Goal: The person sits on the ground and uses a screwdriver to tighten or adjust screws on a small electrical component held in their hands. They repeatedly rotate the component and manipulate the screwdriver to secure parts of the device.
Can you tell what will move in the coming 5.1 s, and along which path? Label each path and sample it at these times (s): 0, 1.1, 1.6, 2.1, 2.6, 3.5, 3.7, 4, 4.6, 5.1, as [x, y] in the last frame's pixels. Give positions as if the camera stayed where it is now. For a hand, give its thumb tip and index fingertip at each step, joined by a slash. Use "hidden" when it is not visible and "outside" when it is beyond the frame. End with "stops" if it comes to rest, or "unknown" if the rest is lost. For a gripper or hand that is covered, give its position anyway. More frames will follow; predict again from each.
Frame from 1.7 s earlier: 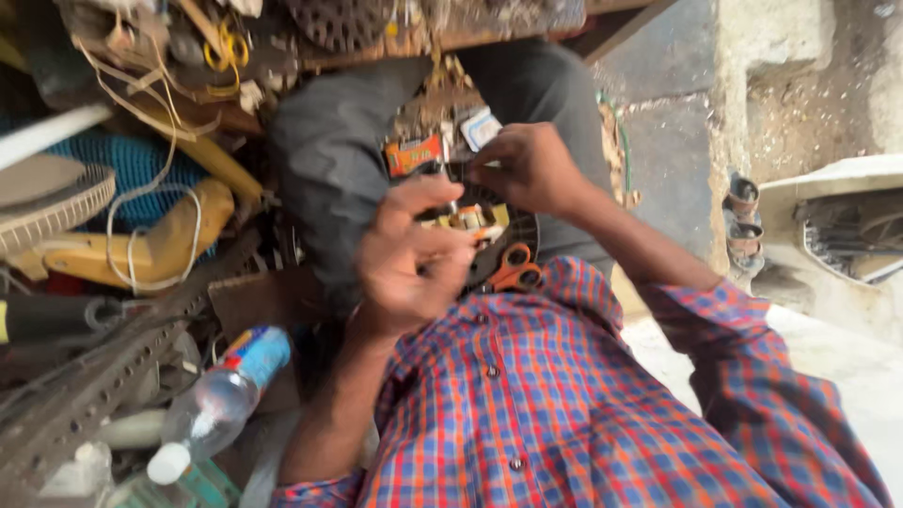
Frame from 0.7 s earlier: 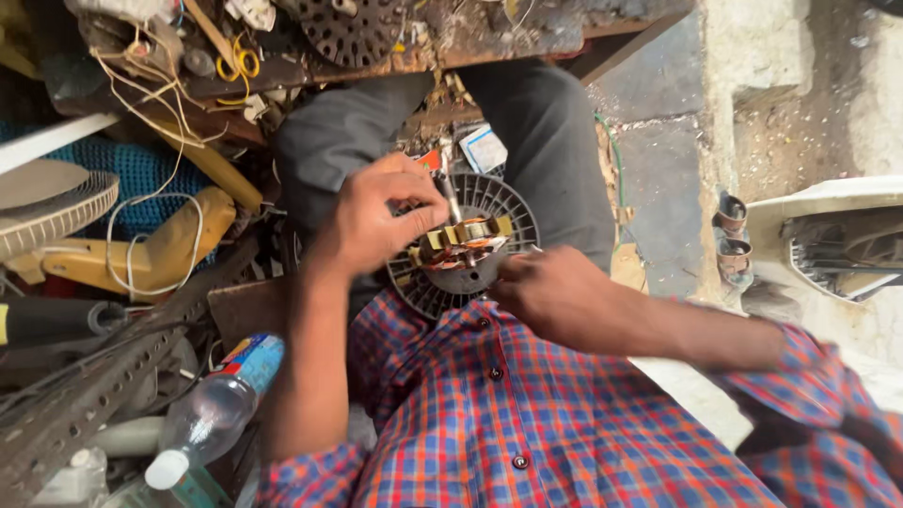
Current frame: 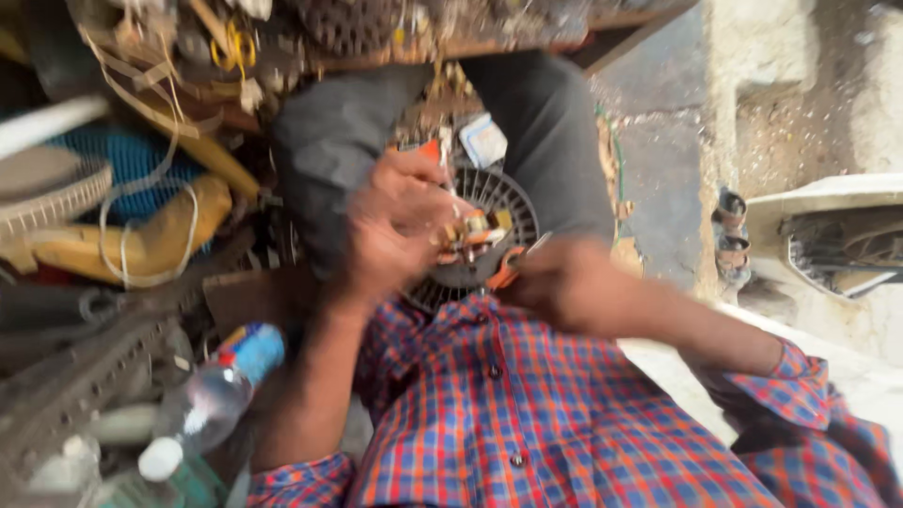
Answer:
fan motor stator with shaft and copper coils: [470, 236] [456, 240] [469, 235] [479, 215] [475, 228] [466, 233] [462, 237] [469, 228] [474, 237] [480, 219]
left hand: [458, 222]/[458, 210] [472, 193]/[464, 185] [478, 182]/[463, 176] [477, 248]/[480, 238] [467, 246]/[475, 232] [471, 179]/[460, 173] [464, 190]/[465, 181] [475, 263]/[473, 252] [489, 182]/[467, 170] [473, 255]/[475, 246]
right hand: [510, 308]/[497, 296] [481, 216]/[492, 208] [481, 151]/[481, 145] [495, 177]/[498, 170] [524, 253]/[511, 243] [476, 146]/[485, 140] [477, 268]/[488, 266] [524, 234]/[517, 225] [473, 149]/[473, 138] [496, 193]/[503, 183]

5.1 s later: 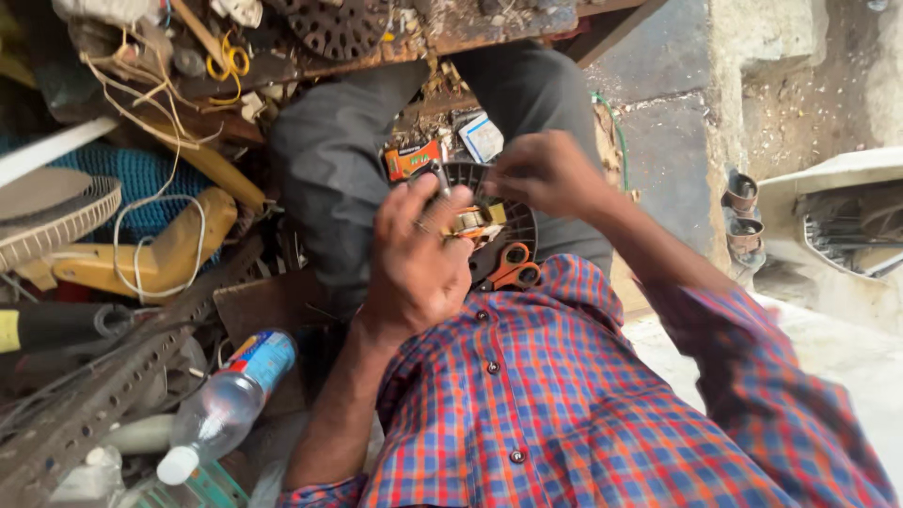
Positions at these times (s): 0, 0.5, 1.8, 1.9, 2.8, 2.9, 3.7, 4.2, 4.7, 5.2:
fan motor stator with shaft and copper coils: [473, 223] [467, 231] [473, 233] [465, 233] [465, 236] [472, 232] [471, 236] [472, 221] [467, 233] [449, 240]
left hand: [467, 259]/[469, 250] [442, 233]/[446, 224] [470, 228]/[472, 215] [458, 259]/[462, 244] [463, 264]/[464, 251] [462, 260]/[465, 250] [468, 192]/[455, 185] [464, 253]/[465, 243] [444, 235]/[442, 227] [467, 193]/[462, 184]
right hand: [490, 197]/[496, 186] [514, 271]/[496, 266] [521, 283]/[508, 272] [515, 203]/[519, 195] [497, 222]/[492, 214] [478, 188]/[475, 185] [469, 149]/[472, 140] [498, 190]/[498, 178] [517, 284]/[500, 278] [474, 240]/[459, 232]

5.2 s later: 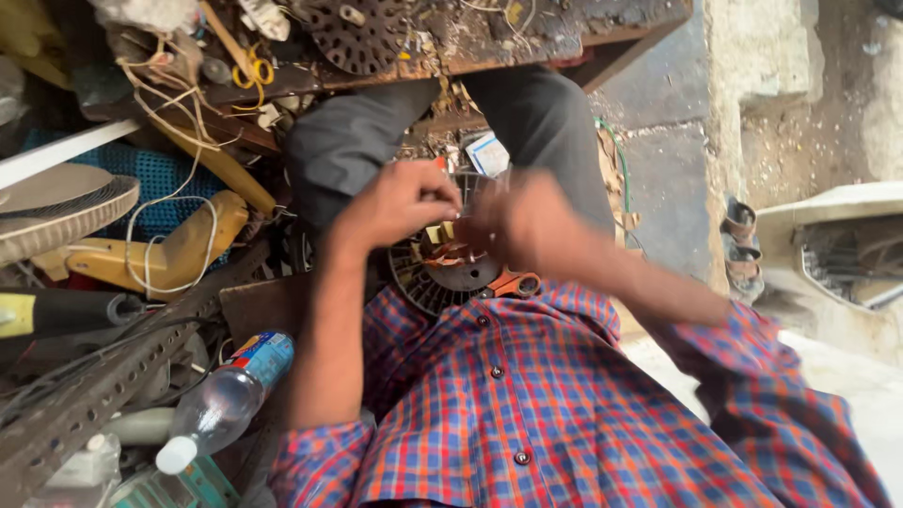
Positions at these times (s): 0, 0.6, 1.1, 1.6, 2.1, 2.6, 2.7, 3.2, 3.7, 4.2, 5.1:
fan motor stator with shaft and copper coils: [451, 244] [458, 241] [467, 234] [452, 226] [490, 223] [474, 223] [468, 227] [478, 235] [456, 236] [476, 218] [472, 228]
left hand: [469, 200]/[465, 192] [483, 205]/[478, 195] [462, 254]/[472, 243] [460, 262]/[464, 238] [496, 237]/[497, 220] [457, 226]/[444, 215] [453, 235]/[446, 221] [466, 240]/[462, 222] [473, 193]/[457, 191] [466, 244]/[472, 228] [465, 251]/[471, 231]
right hand: [475, 245]/[461, 236] [483, 217]/[481, 194] [509, 242]/[499, 228] [490, 216]/[485, 204] [464, 195]/[462, 188] [462, 196]/[462, 188] [464, 194]/[465, 185] [463, 195]/[466, 188] [469, 160]/[470, 154] [532, 241]/[525, 236] [500, 193]/[508, 184]

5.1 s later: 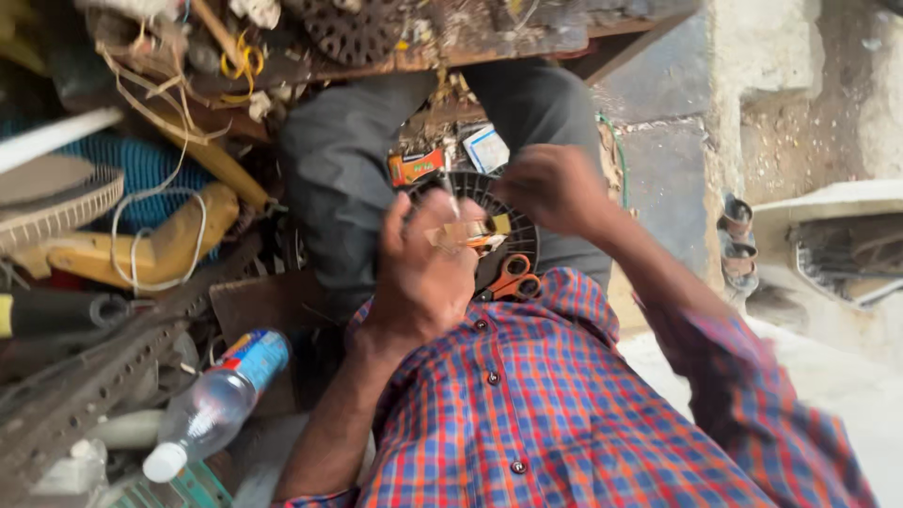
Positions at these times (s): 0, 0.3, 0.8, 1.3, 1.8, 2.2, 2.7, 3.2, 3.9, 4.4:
left hand: [462, 262]/[469, 241] [471, 192]/[475, 181] [448, 186]/[447, 177] [470, 265]/[474, 255] [488, 273]/[496, 271] [470, 272]/[475, 256] [443, 220]/[448, 211] [470, 185]/[463, 181] [481, 185]/[467, 177] [464, 218]/[463, 211]
right hand: [500, 197]/[508, 188] [481, 211]/[470, 203] [477, 158]/[501, 148] [532, 240]/[532, 228] [616, 167]/[621, 158] [516, 125]/[518, 122] [509, 312]/[506, 305] [485, 159]/[495, 157] [478, 185]/[480, 170] [486, 173]/[489, 164]

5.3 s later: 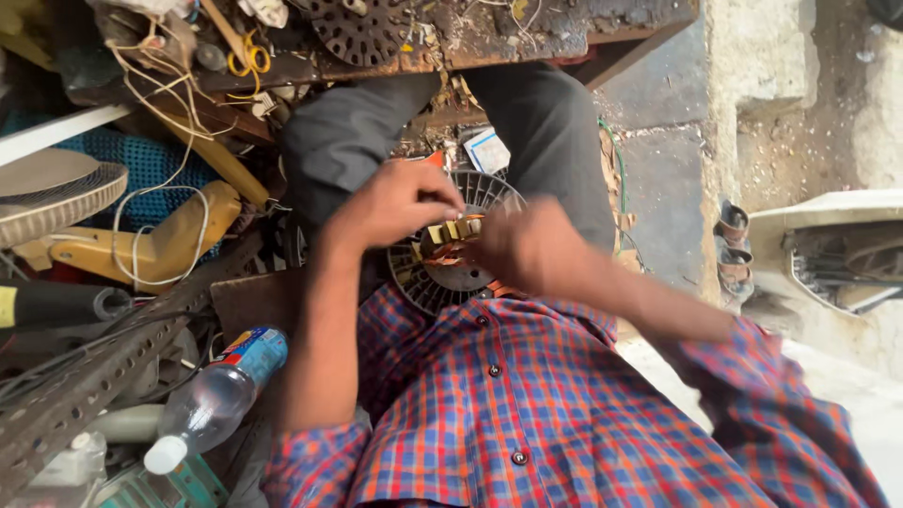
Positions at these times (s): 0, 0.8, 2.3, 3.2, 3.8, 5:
fan motor stator with shaft and copper coils: [451, 240] [476, 218] [471, 230] [499, 238] [491, 227] [484, 224]
left hand: [477, 197]/[478, 190] [467, 228]/[475, 218] [472, 257]/[475, 244] [504, 230]/[504, 224] [494, 237]/[495, 212] [465, 230]/[458, 218]
right hand: [470, 252]/[482, 246] [519, 270]/[506, 257] [517, 218]/[510, 209] [468, 180]/[466, 179] stops

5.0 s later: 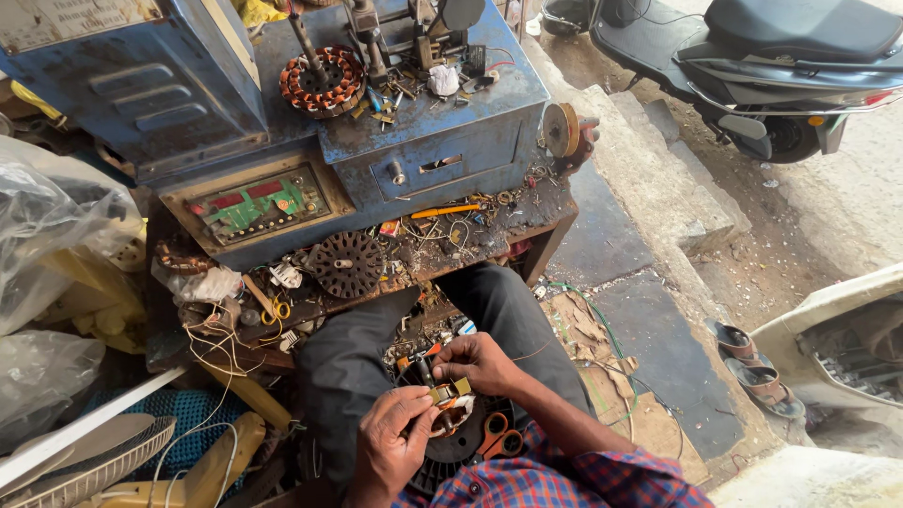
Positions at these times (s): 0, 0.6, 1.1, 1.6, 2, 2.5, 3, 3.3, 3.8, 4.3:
fan motor stator with shaft and copper coils: [446, 401] [443, 434] [439, 411] [433, 401] [438, 400] [429, 395] [432, 389] [436, 400] stops
left hand: [432, 410]/[423, 401] [411, 392]/[416, 382] [442, 363]/[437, 365] [443, 411]/[444, 402] [435, 358]/[426, 357] [432, 414]/[432, 407] [431, 407]/[429, 395] [416, 374]/[416, 376] [437, 423]/[437, 410] [427, 394]/[425, 386]
right hand: [439, 373]/[438, 371] [491, 425]/[472, 415] [419, 329]/[417, 324] [493, 409]/[481, 401] [437, 338]/[437, 334] [449, 371]/[452, 364] [484, 423]/[480, 422] [444, 343]/[443, 337] [470, 368]/[469, 360] [482, 437]/[472, 433]

